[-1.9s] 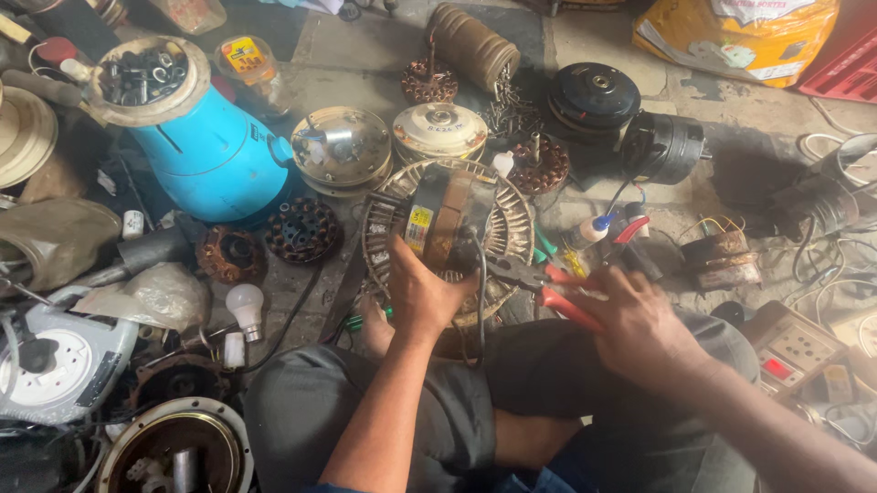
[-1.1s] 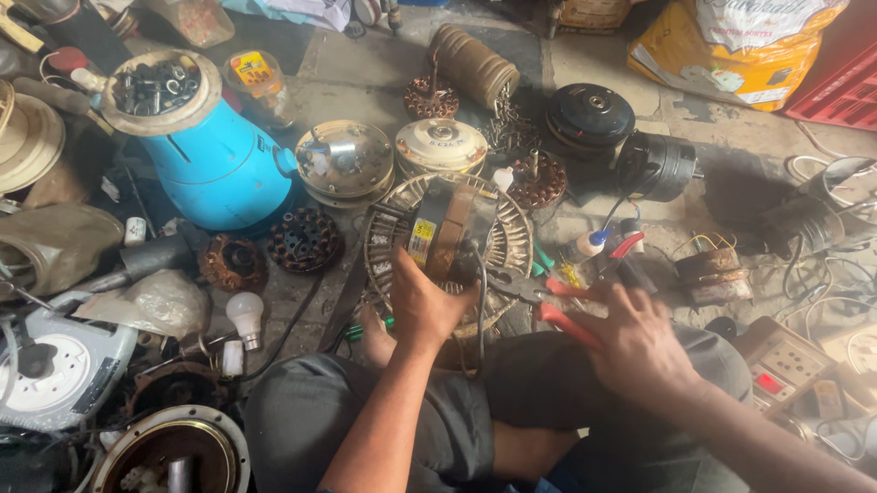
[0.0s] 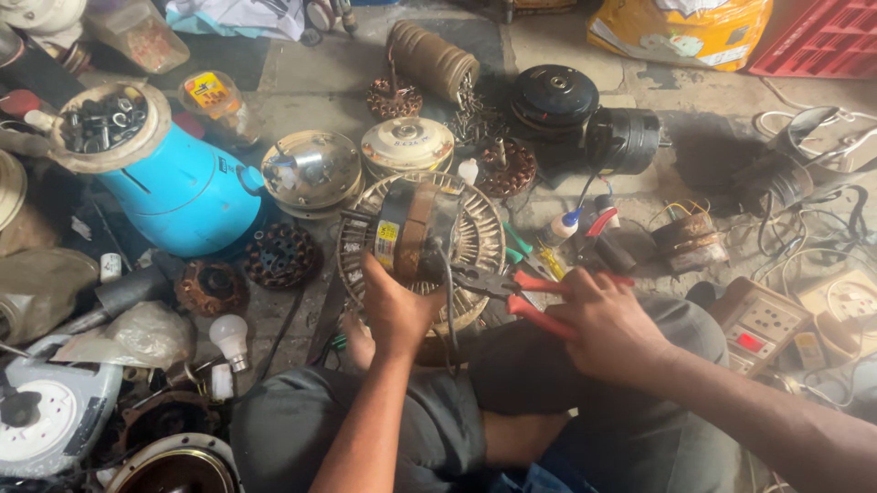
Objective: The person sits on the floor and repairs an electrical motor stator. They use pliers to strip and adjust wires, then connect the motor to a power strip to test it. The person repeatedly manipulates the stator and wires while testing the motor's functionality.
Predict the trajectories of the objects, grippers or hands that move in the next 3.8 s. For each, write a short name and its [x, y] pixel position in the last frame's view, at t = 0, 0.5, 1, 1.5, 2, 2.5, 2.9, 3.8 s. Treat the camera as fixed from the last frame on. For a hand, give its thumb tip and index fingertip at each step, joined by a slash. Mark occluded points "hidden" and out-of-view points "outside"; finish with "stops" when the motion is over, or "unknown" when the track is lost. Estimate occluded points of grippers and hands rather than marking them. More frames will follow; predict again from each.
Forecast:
black and brown electric motor with yellow labels: [414, 231] [415, 238] [416, 259] [414, 256] [415, 256] [412, 255] stops
red-handled pliers: [517, 292] [544, 242] [527, 238] [523, 232] [529, 245] stops
grey motor cable with coloured wire ends: [449, 304] [446, 316] [444, 335] [442, 331] [444, 330] [441, 329] stops
left hand: [453, 278]/[368, 248] [427, 179]/[413, 174] [433, 212]/[409, 196] stops
right hand: [568, 332]/[543, 313] [608, 276]/[545, 244] [578, 262]/[544, 224] [566, 255]/[527, 233] [553, 276]/[521, 248] [573, 265]/[541, 230] [563, 273]/[534, 239] [556, 268]/[514, 247]

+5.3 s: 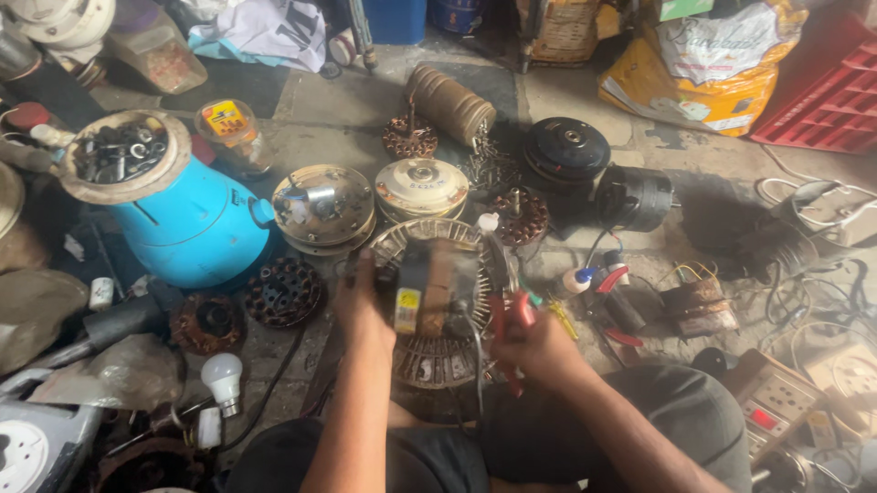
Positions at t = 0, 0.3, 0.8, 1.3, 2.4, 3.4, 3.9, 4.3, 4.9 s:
black and brown electric motor with yellow labels: [433, 288] [437, 282] [429, 272] [427, 285] [436, 271] [442, 270] [447, 270] [428, 282] [443, 283]
red-handled pliers: [513, 307] [543, 319] [527, 345] [498, 371] [596, 306] [517, 232] [562, 237] [581, 273] [540, 273]
grey motor cable with coloured wire ends: [478, 359] [498, 344] [478, 345] [457, 373] [515, 331] [519, 349] [513, 350] [482, 364] [486, 376]
left hand: [362, 256]/[362, 253] [367, 274]/[365, 257] [358, 273]/[366, 263] [367, 258]/[377, 253] [336, 257]/[341, 250] [365, 249]/[364, 251] [356, 260]/[359, 244] [344, 247]/[336, 254] [436, 243]/[427, 239]
right hand: [494, 353]/[497, 343] [510, 348]/[513, 340] [499, 373]/[499, 374] [474, 393]/[462, 393] [557, 338]/[562, 325] [479, 265]/[494, 241] [540, 279]/[554, 257] [604, 312]/[573, 276] [574, 294]/[545, 268]

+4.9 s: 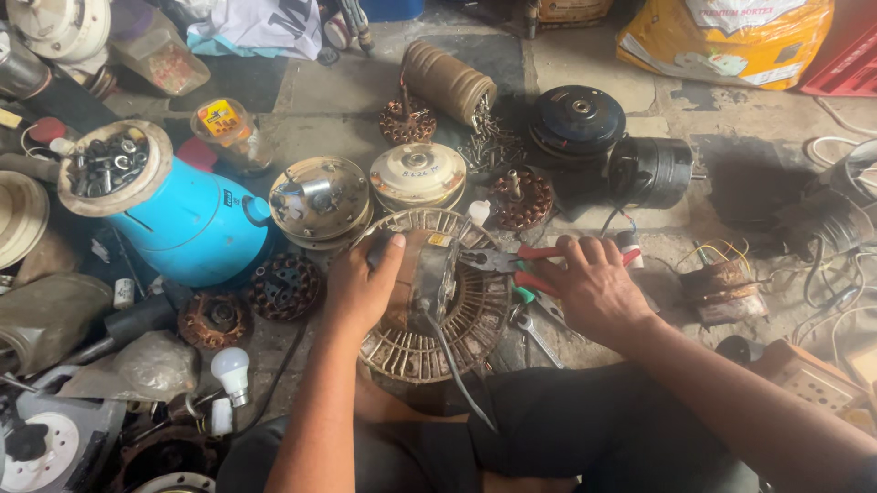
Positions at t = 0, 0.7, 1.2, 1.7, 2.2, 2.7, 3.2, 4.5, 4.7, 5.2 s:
red-handled pliers: [521, 264] [521, 275] [522, 273] [542, 294] [520, 331] [516, 331] [523, 328] [516, 319] [519, 320] [525, 317]
grey motor cable with coloured wire ends: [455, 373] [446, 376] [436, 363] [454, 364] [466, 352] [467, 356] [465, 354] [470, 345] [471, 346] [474, 335]
left hand: [399, 239]/[397, 235] [392, 240]/[392, 234] [391, 243]/[389, 235] [358, 269]/[340, 248] [452, 325]/[360, 288] [457, 320]/[363, 289] [454, 317]/[360, 287] [452, 316]/[362, 283] [449, 314]/[364, 281] [447, 306]/[361, 269]
right hand: [557, 285]/[526, 259] [540, 309]/[514, 271] [549, 310]/[534, 283] [587, 336]/[541, 293] [554, 357]/[521, 327] [537, 358]/[520, 338] [559, 355]/[541, 312] [571, 348]/[537, 302] [573, 350]/[562, 298] [554, 349]/[513, 330]

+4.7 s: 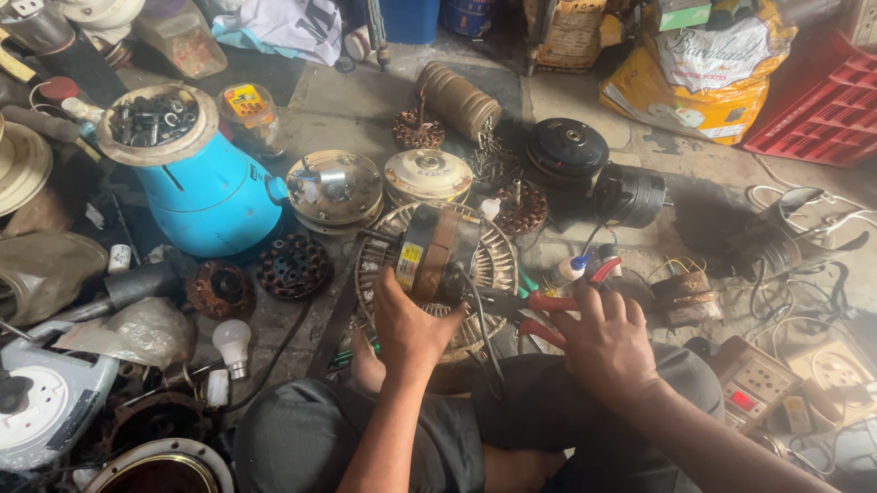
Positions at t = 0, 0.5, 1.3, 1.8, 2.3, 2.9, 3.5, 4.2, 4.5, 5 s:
black and brown electric motor with yellow labels: [436, 255] [438, 252] [424, 263] [421, 263] [429, 264] [421, 261] [434, 264] [435, 255] [438, 263] [427, 270]
red-handled pliers: [528, 312] [532, 310] [574, 390] [540, 363] [536, 268] [494, 269] [469, 438] [527, 325] [526, 331] [505, 361]
grey motor cable with coloured wire ends: [484, 333] [489, 321] [464, 348] [463, 348] [469, 350] [463, 338] [485, 353] [548, 256] [555, 285] [526, 324]
left hand: [463, 302]/[388, 264] [463, 294]/[388, 252] [363, 242]/[365, 224] [355, 221]/[366, 219] [366, 230]/[371, 228] [364, 225]/[370, 219] [368, 242]/[368, 232] [343, 258]/[360, 258] [343, 262]/[361, 258] [349, 272]/[351, 258]
right hand: [575, 341]/[569, 293] [557, 340]/[521, 321] [593, 459]/[563, 406] [531, 408]/[531, 374] [517, 296]/[522, 273] [482, 311]/[490, 293] [476, 431]/[479, 434] [507, 340]/[504, 328] [500, 335]/[487, 344] [482, 375]/[486, 365]

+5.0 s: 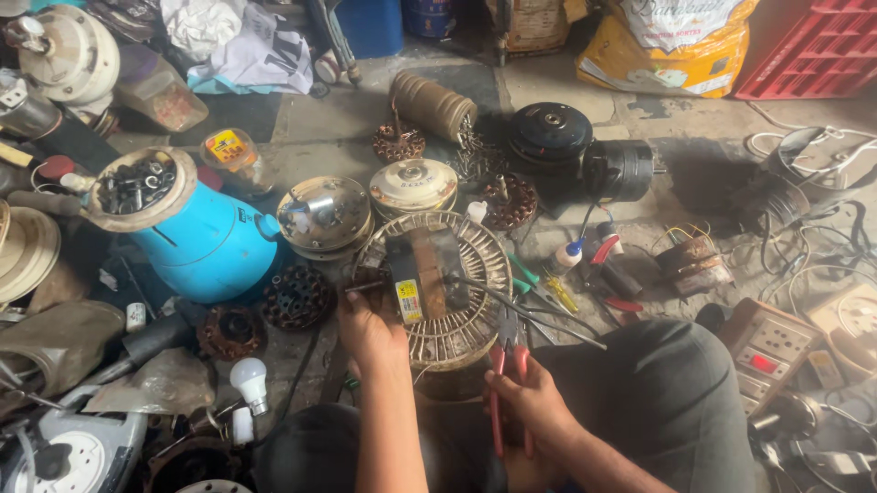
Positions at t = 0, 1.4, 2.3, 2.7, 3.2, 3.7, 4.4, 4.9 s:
black and brown electric motor with yellow labels: [426, 277] [433, 272] [428, 276] [424, 278] [428, 268] [409, 275] stops
red-handled pliers: [510, 356] [490, 440] [481, 439] stops
grey motor cable with coloured wire ends: [532, 315] [418, 189] [413, 184] [415, 180] [417, 178] [498, 287] [591, 313] [685, 351]
left hand: [350, 291]/[351, 277] [465, 265]/[392, 242] [429, 251]/[394, 228] [427, 247]/[392, 227] [431, 226]/[399, 217] [411, 238]/[379, 227] [501, 283]/[507, 261] [686, 361]/[691, 348]
right hand: [492, 372]/[496, 362] [499, 466]/[495, 429] [480, 297]/[487, 328] [470, 295]/[477, 311] [479, 305]/[483, 295] [504, 298]/[504, 284] [599, 322]/[605, 322] [690, 421]/[689, 404]

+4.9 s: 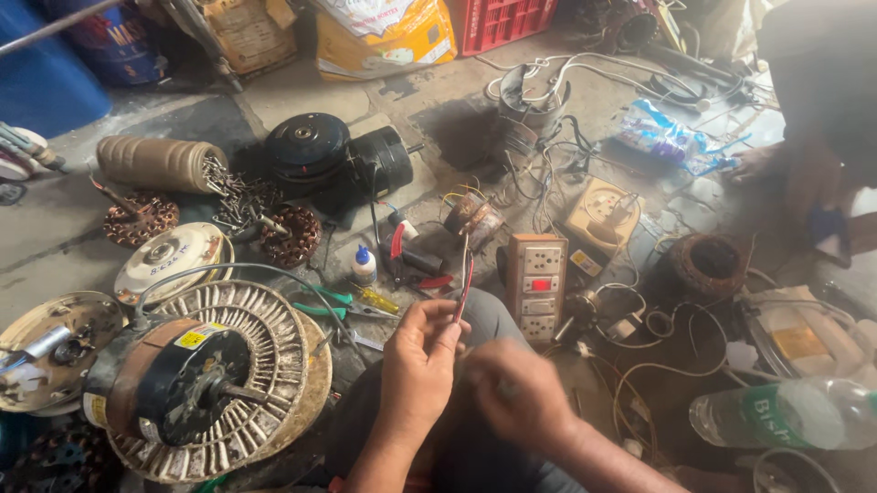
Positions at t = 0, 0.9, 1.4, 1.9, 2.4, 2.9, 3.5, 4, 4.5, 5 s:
grey motor cable with coloured wire ends: [455, 318] [427, 319] [431, 315] [416, 321] [416, 334] [407, 316] [397, 322] [388, 321] [371, 336] [362, 322]
left hand: [458, 326]/[458, 312] [428, 319]/[424, 318] [439, 337]/[433, 332] [411, 323]/[403, 325] [410, 332]/[399, 333] [399, 331]/[396, 325] [392, 335]/[394, 333] [379, 344]/[378, 337] [347, 338]/[359, 332] [357, 330]/[359, 324]
right hand: [478, 379]/[470, 365] [470, 302]/[462, 277] [440, 293]/[441, 263] [444, 298]/[439, 284] [442, 302]/[445, 265] [407, 323]/[396, 299] [403, 301]/[411, 268] [395, 304]/[398, 304] [393, 310]/[393, 292] [411, 293]/[410, 234]

